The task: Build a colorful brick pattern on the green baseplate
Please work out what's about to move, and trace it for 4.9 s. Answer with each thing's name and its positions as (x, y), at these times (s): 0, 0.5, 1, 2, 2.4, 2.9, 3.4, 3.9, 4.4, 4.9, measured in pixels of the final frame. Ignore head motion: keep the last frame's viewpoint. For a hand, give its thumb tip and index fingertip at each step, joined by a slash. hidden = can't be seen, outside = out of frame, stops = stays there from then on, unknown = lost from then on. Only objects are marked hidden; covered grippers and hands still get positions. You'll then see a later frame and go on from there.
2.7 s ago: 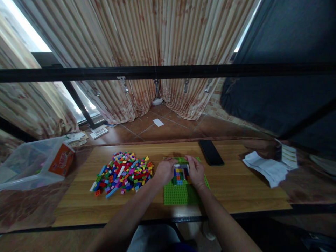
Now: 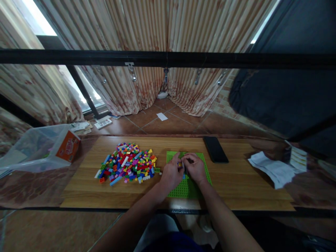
left hand: (181, 169)/(180, 153) (181, 169)/(180, 152) (180, 170)/(179, 153) (121, 168)/(122, 163) (119, 169)/(122, 164) (121, 165)/(123, 164) (123, 165)/(127, 163) (131, 165)/(136, 162) (114, 168)/(118, 164) (102, 178)/(100, 175)

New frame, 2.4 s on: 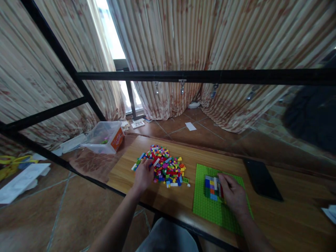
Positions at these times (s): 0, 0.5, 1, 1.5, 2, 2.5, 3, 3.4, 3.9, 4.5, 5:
flat dark blue brick: hidden hidden hidden hidden hidden hidden hidden (150, 164) (171, 172) (182, 182) (180, 193)
left hand: (152, 166)/(154, 163) (154, 163)/(155, 163) (156, 164)/(159, 163) (163, 166)/(167, 165) (149, 165)/(152, 162) (137, 170)/(136, 167) (135, 166)/(136, 168) (152, 164)/(149, 166) (172, 171)/(170, 170) (184, 187)/(185, 183) (186, 197)/(188, 197)
right hand: (221, 178)/(217, 177) (220, 179)/(217, 178) (219, 179)/(217, 178) (218, 179)/(216, 178) (218, 180)/(217, 178) (218, 180)/(217, 179) (218, 180)/(217, 179) (218, 179)/(216, 178) (218, 178)/(216, 177) (186, 187)/(183, 180) (186, 189)/(182, 191)

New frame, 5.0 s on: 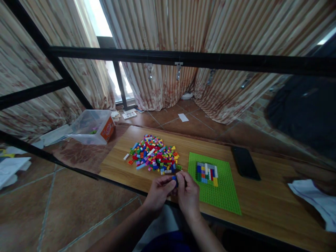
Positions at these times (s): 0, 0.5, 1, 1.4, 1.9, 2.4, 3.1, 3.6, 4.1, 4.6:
flat dark blue brick: (174, 178) (165, 178) (168, 178) (173, 178) (176, 182) (181, 185) (180, 186) (180, 193) (184, 190) (178, 182)
left hand: (179, 181)/(180, 181) (168, 181)/(169, 180) (169, 183)/(169, 180) (174, 184)/(172, 181) (174, 186)/(175, 185) (176, 187)/(179, 185) (180, 184)/(180, 180) (179, 192)/(184, 182) (170, 174)/(173, 171) (167, 161)/(168, 162)
right hand: (179, 175)/(175, 177) (175, 169)/(173, 174) (178, 168)/(173, 168) (184, 182)/(179, 179) (181, 186)/(177, 179) (185, 189)/(181, 187) (183, 194)/(180, 187) (180, 201)/(176, 187) (182, 196)/(182, 185) (179, 187)/(176, 176)

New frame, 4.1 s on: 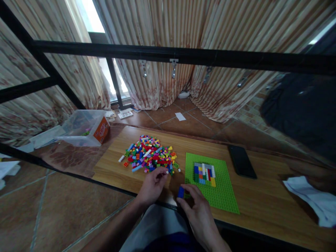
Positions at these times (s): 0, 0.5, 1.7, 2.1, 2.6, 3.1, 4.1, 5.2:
flat dark blue brick: (181, 192) (175, 184) hidden hidden hidden (174, 177) stops
red brick: hidden hidden (197, 166) (204, 174) (203, 178) (202, 168) stops
left hand: (167, 175)/(170, 172) (163, 162)/(165, 163) (196, 171)/(198, 165) (207, 176)/(203, 173) (204, 180)/(203, 177) (201, 173)/(204, 168) (204, 176)/(209, 172) (170, 180)/(169, 177)
right hand: (180, 198)/(179, 187) (177, 189)/(173, 178) (215, 196)/(210, 191) (211, 190)/(212, 178) (202, 182)/(203, 169) (203, 173)/(200, 163) (204, 173)/(199, 164) (219, 183)/(219, 175)

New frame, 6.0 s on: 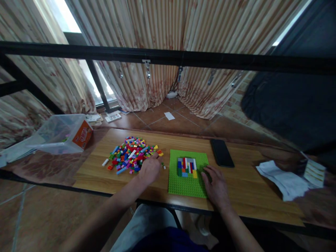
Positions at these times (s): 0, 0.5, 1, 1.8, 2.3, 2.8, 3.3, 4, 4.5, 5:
lime green fence piece: (162, 164) (171, 155) (180, 159) (180, 159) (180, 156) (181, 158) stops
left hand: (159, 165)/(161, 165) (171, 159)/(173, 159) (178, 160)/(181, 161) (178, 162)/(183, 154) (179, 156)/(182, 153) (180, 158)/(183, 154) (180, 158)/(182, 153) (167, 159)/(170, 156) (148, 171)/(149, 168) (144, 175)/(149, 172)

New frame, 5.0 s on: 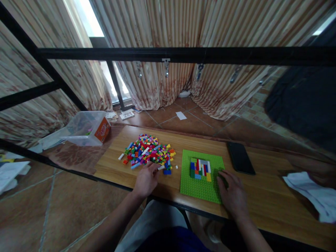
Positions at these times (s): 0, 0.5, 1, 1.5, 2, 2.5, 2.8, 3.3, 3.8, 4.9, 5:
flat dark blue brick: (167, 172) (167, 172) (167, 172) (167, 172) (167, 172) (167, 172) (167, 172) (167, 172) (168, 171) (205, 166) (206, 166)
long white brick: (145, 151) (145, 151) (158, 158) (173, 167) (192, 175) (189, 178) (175, 183) (161, 174) hidden (160, 172) (160, 172)
left hand: (157, 172)/(161, 169) (144, 154)/(145, 151) (147, 147)/(146, 151) (174, 165)/(175, 170) (189, 174)/(190, 178) (185, 177)/(186, 181) (172, 183)/(173, 186) (158, 175)/(161, 171) (169, 174)/(167, 167) (204, 170)/(207, 163) (206, 170)/(207, 163)

